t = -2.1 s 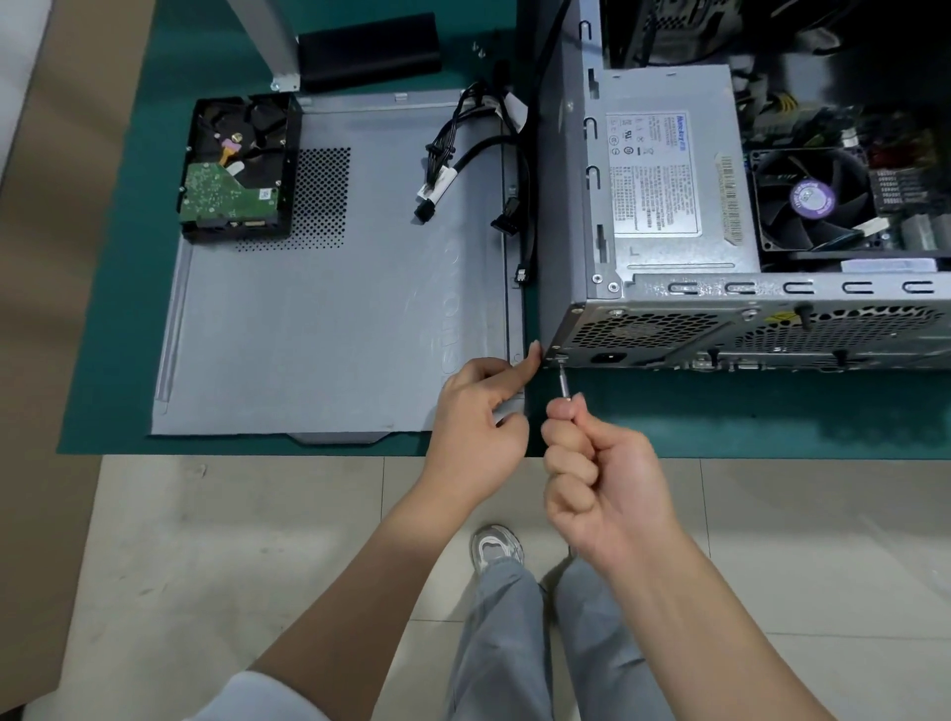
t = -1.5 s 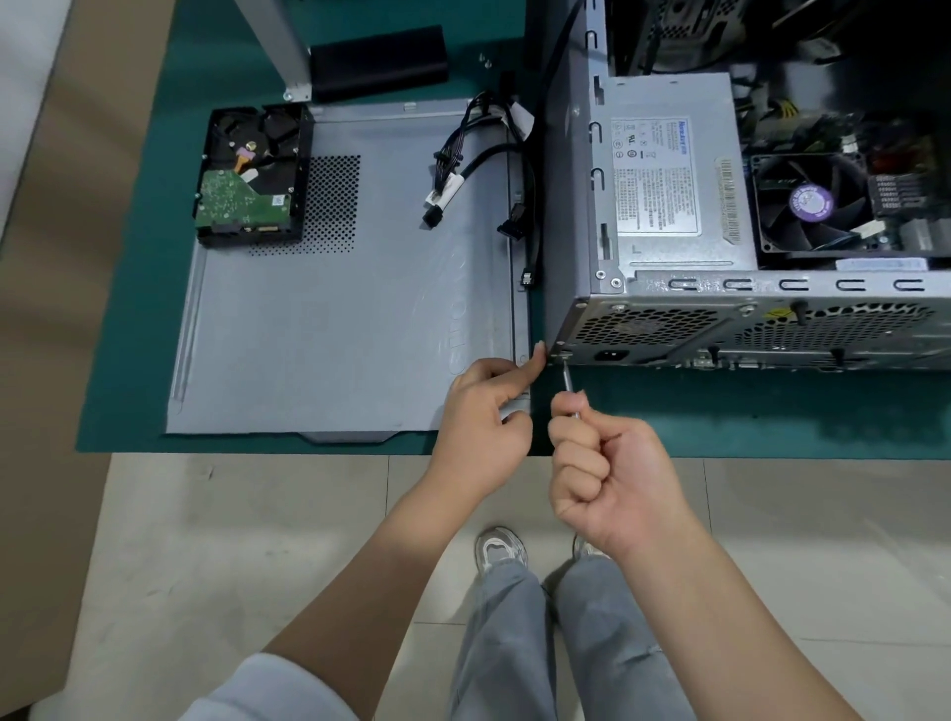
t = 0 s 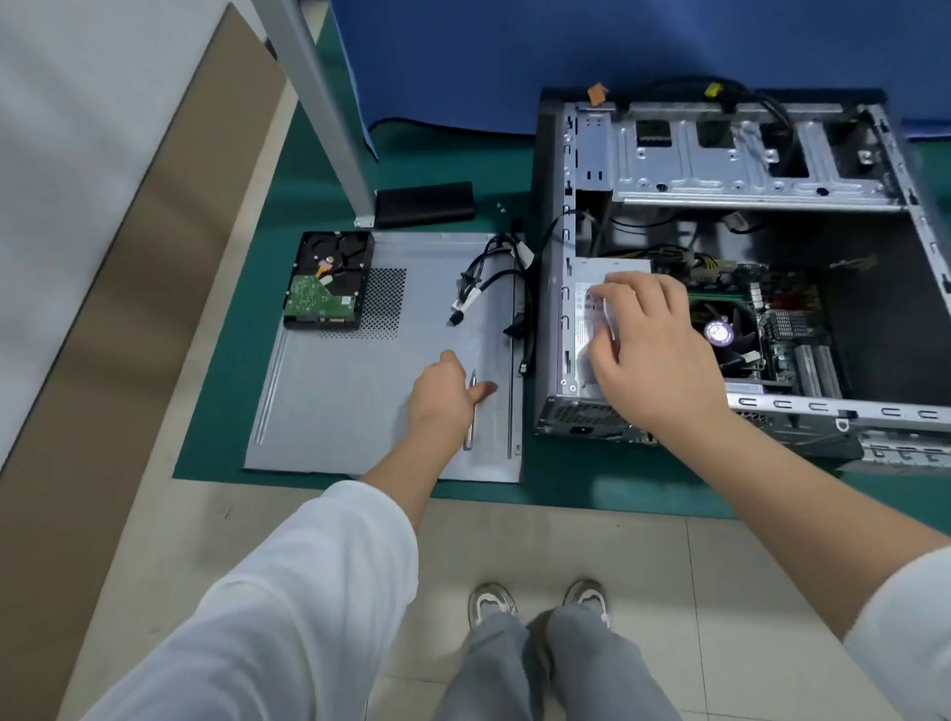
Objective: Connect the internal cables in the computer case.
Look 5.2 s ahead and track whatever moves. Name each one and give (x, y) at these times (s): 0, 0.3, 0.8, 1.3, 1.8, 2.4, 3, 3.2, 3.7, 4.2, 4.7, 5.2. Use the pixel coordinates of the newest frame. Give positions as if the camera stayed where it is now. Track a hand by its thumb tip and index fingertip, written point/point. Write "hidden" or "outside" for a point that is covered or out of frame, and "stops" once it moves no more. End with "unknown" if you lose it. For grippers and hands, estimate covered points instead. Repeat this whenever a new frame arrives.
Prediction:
black SATA data cable with white label: (468, 296) (468, 296) (468, 296) (463, 274) (498, 235) (586, 267) (614, 221) (564, 216) (522, 190) (449, 222) (453, 269) (711, 267)
black SATA power cable: (505, 275) (505, 275) (502, 276) (504, 272) (530, 211) (680, 161) (692, 151) (730, 163) (761, 169) (509, 299) (496, 355) (446, 336)
left hand: (491, 379)/(454, 376) (504, 333)/(490, 320) (497, 304)/(497, 309) (456, 205)/(475, 202) (522, 116)/(557, 109) (512, 159)/(529, 191) (570, 39)/(627, 97) (529, 82)/(554, 71) (472, 77)/(491, 14) (422, 112)/(466, 83) (446, 172)/(488, 149) (675, 273)/(699, 242)
right hand: (600, 323)/(597, 294) (603, 326)/(599, 297) (612, 325)/(597, 295) (593, 278)/(615, 217) (529, 248)/(535, 204) (664, 90)/(637, 129) (670, 117)/(647, 144) (708, 131)/(683, 154) (738, 148)/(710, 169) (503, 238)/(511, 245) (511, 258)/(515, 255) (777, 167)/(749, 154)

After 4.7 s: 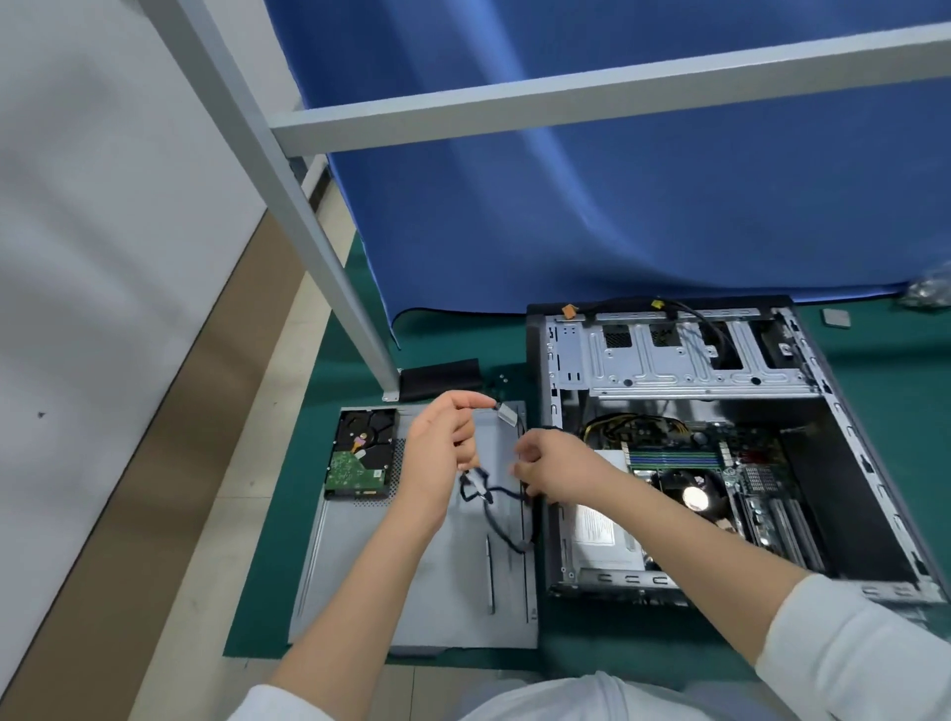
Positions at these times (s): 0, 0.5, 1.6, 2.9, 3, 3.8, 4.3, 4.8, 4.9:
black SATA data cable with white label: (465, 477) (662, 476) (718, 475) (723, 492) stops
black SATA power cable: (505, 520) (462, 504) stops
left hand: (457, 420)/(485, 410) (629, 497)/(643, 471) (729, 444)/(696, 438) (740, 458)/(723, 444) stops
right hand: (509, 463)/(513, 453) (691, 413)/(670, 404) (769, 469)/(778, 472) (756, 471)/(762, 469) (755, 471)/(759, 472) (753, 466)/(757, 472) (752, 477)/(759, 477) (745, 484)/(760, 480) (745, 481)/(757, 476)

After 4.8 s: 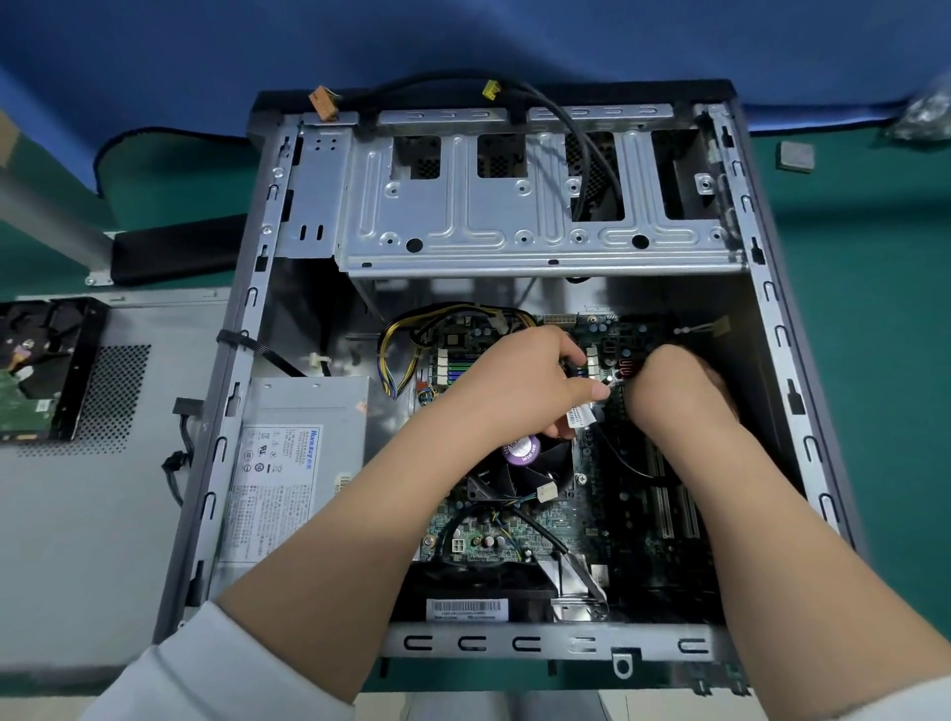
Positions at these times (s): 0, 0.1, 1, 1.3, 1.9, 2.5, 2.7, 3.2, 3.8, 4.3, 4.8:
black SATA data cable with white label: (590, 424) (590, 424) (594, 423) (595, 423) (593, 422) (595, 414) (590, 416) (598, 409) (613, 379) (668, 377) hidden
left hand: (609, 382)/(586, 356) (608, 381)/(585, 357) (608, 384)/(589, 360) (607, 382)/(586, 354) (607, 382)/(583, 354) (604, 374)/(580, 348) (605, 375)/(581, 347) (616, 370)/(586, 361) (604, 349)/(604, 332) (594, 360)/(598, 363) (548, 379)/(555, 398)
right hand: (621, 408)/(645, 400) (621, 404)/(642, 394) (643, 371)/(670, 368) (642, 380)/(643, 386) (634, 381)/(636, 383) (642, 400)/(651, 390) (648, 387)/(643, 385) (651, 389)/(646, 386) (603, 355)/(606, 318) (641, 344)/(643, 324) (640, 367)/(619, 363)

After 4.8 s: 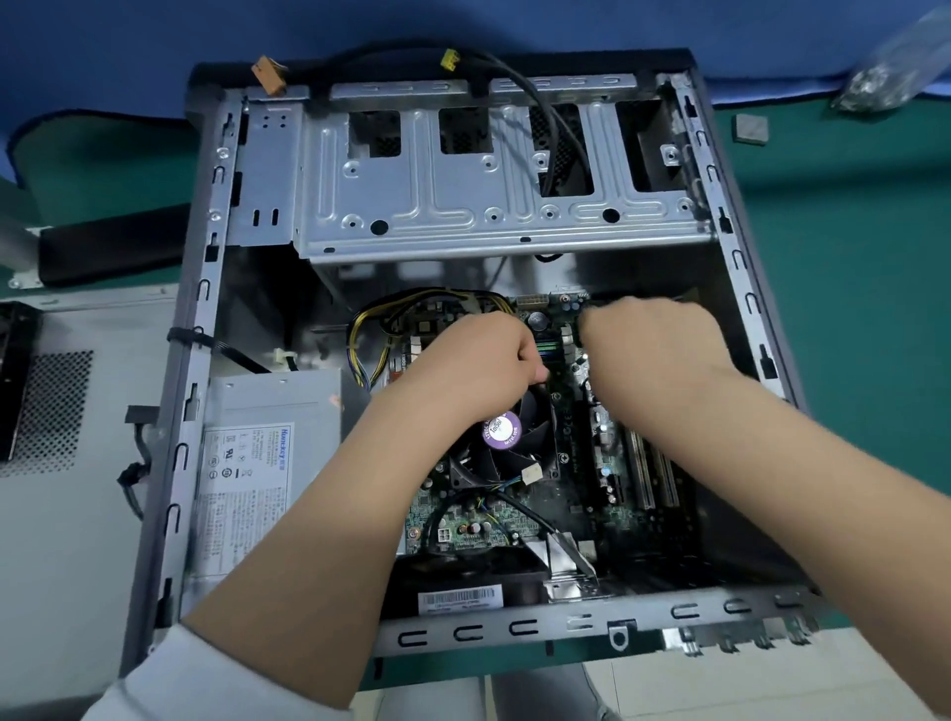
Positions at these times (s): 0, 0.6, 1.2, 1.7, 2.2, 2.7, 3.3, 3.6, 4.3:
right hand: (616, 342)/(595, 339) (627, 336)/(611, 351) (615, 329)/(599, 340) (618, 337)/(596, 344) (619, 335)/(598, 341) (624, 332)/(606, 333) (616, 336)/(598, 340) (613, 332)/(594, 336) (612, 329)/(595, 329)

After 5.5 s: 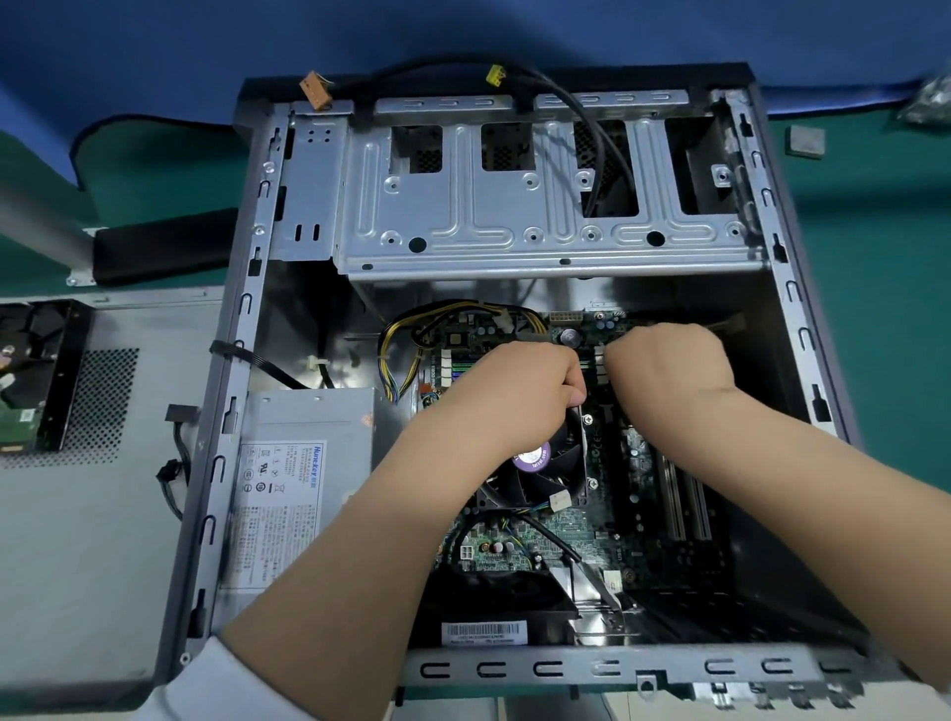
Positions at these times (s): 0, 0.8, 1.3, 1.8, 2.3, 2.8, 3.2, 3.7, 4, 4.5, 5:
right hand: (641, 360)/(620, 360) (652, 354)/(635, 356) (651, 356)/(632, 354) (663, 351)/(647, 351) (657, 354)/(640, 350) (657, 353)/(640, 353) (656, 355)/(639, 354) (662, 349)/(646, 350) (652, 359)/(635, 357) (642, 364)/(619, 356) (645, 358)/(627, 364)

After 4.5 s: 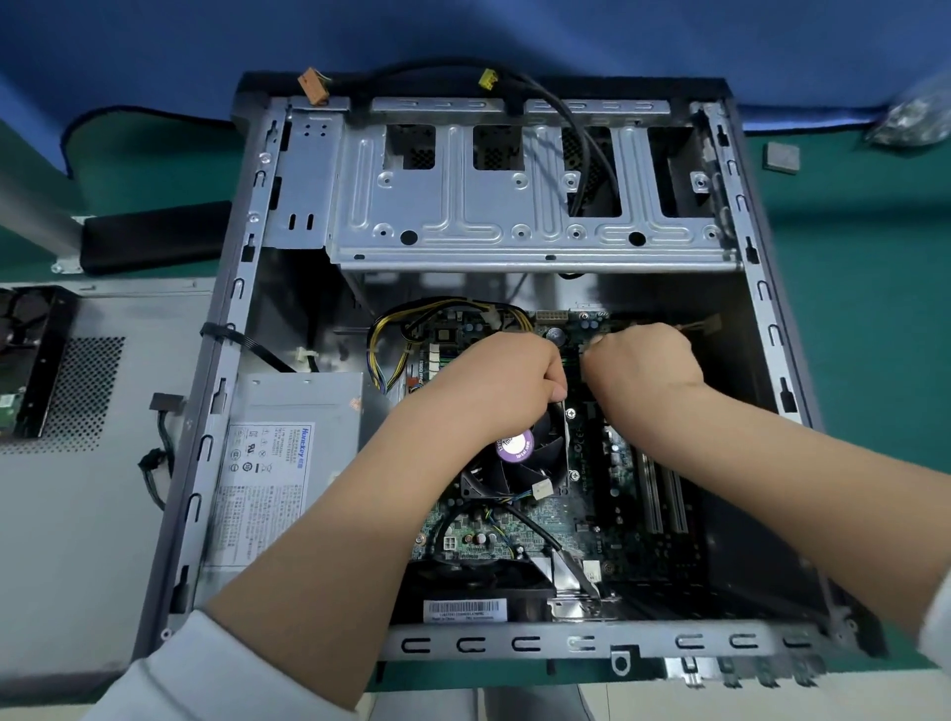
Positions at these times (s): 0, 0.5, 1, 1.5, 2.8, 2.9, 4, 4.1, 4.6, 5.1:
yellow and black power wires: (413, 309) (413, 309) (413, 309) (413, 309) (413, 309) (413, 309) (440, 308) (442, 308) (489, 353) (494, 352)
left hand: (558, 382)/(560, 392) (558, 382)/(563, 392) (553, 381)/(563, 392) (551, 383)/(563, 390) (552, 383)/(563, 388) (551, 382)/(562, 387) (404, 325)/(390, 381) (401, 323)/(388, 380) (408, 329)/(383, 391) (364, 332)/(364, 339)
right hand: (623, 361)/(602, 355) (627, 356)/(609, 362) (623, 360)/(605, 364) (630, 367)/(618, 376) (613, 363)/(609, 357) (625, 356)/(620, 356) (467, 323)/(491, 303) (481, 315)/(491, 306) (524, 348)/(533, 344) (525, 361)/(532, 356)

